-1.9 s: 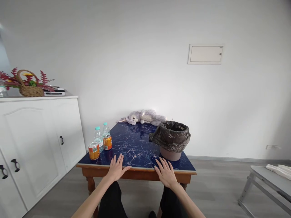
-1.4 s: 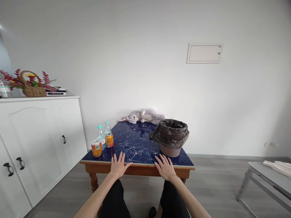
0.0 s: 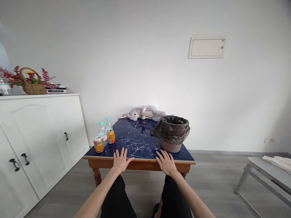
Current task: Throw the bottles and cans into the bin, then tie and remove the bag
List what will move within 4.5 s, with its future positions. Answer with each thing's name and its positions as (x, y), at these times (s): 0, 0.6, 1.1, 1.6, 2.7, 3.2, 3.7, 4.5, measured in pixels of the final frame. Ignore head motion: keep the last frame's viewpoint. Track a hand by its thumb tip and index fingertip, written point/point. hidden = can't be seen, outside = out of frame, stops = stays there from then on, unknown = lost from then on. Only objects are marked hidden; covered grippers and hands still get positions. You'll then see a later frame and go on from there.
gray-brown plastic bin: (171, 146) (171, 146) (171, 146) (171, 146) (147, 149) stops
black trash bag: (173, 129) (173, 129) (173, 129) (168, 130) (144, 132) (146, 130) stops
right hand: (158, 158)/(157, 152) (157, 159)/(157, 152) (157, 159)/(156, 152) (170, 125)/(172, 119) (151, 131)/(152, 127) (161, 151)/(164, 144) (161, 159)/(163, 154) (162, 159)/(164, 152)

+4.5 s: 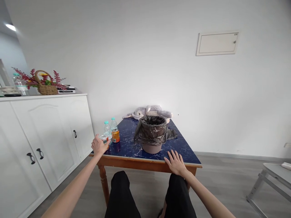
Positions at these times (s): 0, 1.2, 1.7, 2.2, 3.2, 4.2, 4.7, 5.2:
orange drink can: (105, 142) (142, 157) (156, 136) (160, 113) (160, 114) hidden hidden hidden
left hand: (109, 140)/(98, 135) (134, 154)/(139, 157) (138, 151)/(134, 146) (137, 154)/(128, 146) (136, 150)/(129, 144) (132, 148)/(129, 144) (120, 136)/(119, 130) unknown
right hand: (166, 160)/(168, 153) (146, 165)/(151, 149) (155, 140)/(159, 130) (158, 116)/(162, 106) (159, 115)/(162, 107) (165, 119)/(165, 116) (168, 157)/(168, 152) (169, 156)/(169, 151)

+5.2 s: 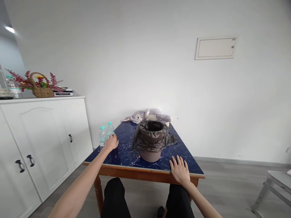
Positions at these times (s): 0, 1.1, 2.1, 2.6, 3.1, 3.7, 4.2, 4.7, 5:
clear bottle with teal cap: (103, 139) (103, 139) (104, 140) (116, 126) (148, 120) (149, 127) stops
clear bottle with teal cap: (110, 130) (110, 130) (110, 130) (110, 130) (110, 130) (110, 130) (112, 132) (115, 127) (131, 108)

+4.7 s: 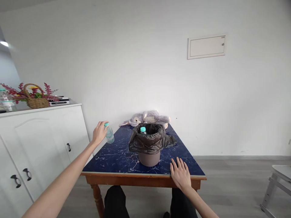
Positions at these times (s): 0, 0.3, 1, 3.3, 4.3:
clear bottle with teal cap: (109, 134) (119, 116) (159, 136) stops
left hand: (108, 126)/(109, 123) (112, 108)/(111, 104) (130, 125)/(129, 122) (133, 131)/(133, 131) (124, 127)/(119, 125)
right hand: (172, 167)/(172, 160) (172, 167)/(172, 160) (171, 166)/(171, 160) (164, 128)/(164, 128) (178, 136)/(182, 133)

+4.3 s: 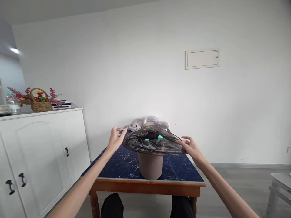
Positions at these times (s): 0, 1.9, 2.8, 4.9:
black trash bag: (152, 142) (150, 129) stops
left hand: (127, 131)/(122, 129) (137, 127)/(140, 128) (147, 122)/(148, 126) (149, 128)/(144, 132)
right hand: (177, 140)/(181, 138) (174, 127)/(169, 128) (149, 123)/(151, 125) unknown

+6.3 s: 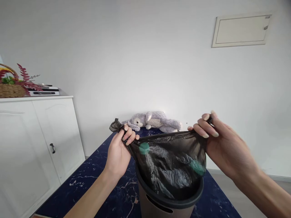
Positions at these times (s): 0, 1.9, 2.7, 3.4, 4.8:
black trash bag: (169, 162) (166, 168) (160, 169) (163, 173) (170, 167)
left hand: (128, 127)/(127, 131) (164, 142)/(158, 139) (146, 129)/(151, 137) (154, 138)/(174, 134) (156, 156)/(154, 151)
right hand: (210, 111)/(207, 122) (156, 139)/(159, 150) (154, 123)/(162, 135) (145, 154)/(154, 161) (171, 143)/(165, 145)

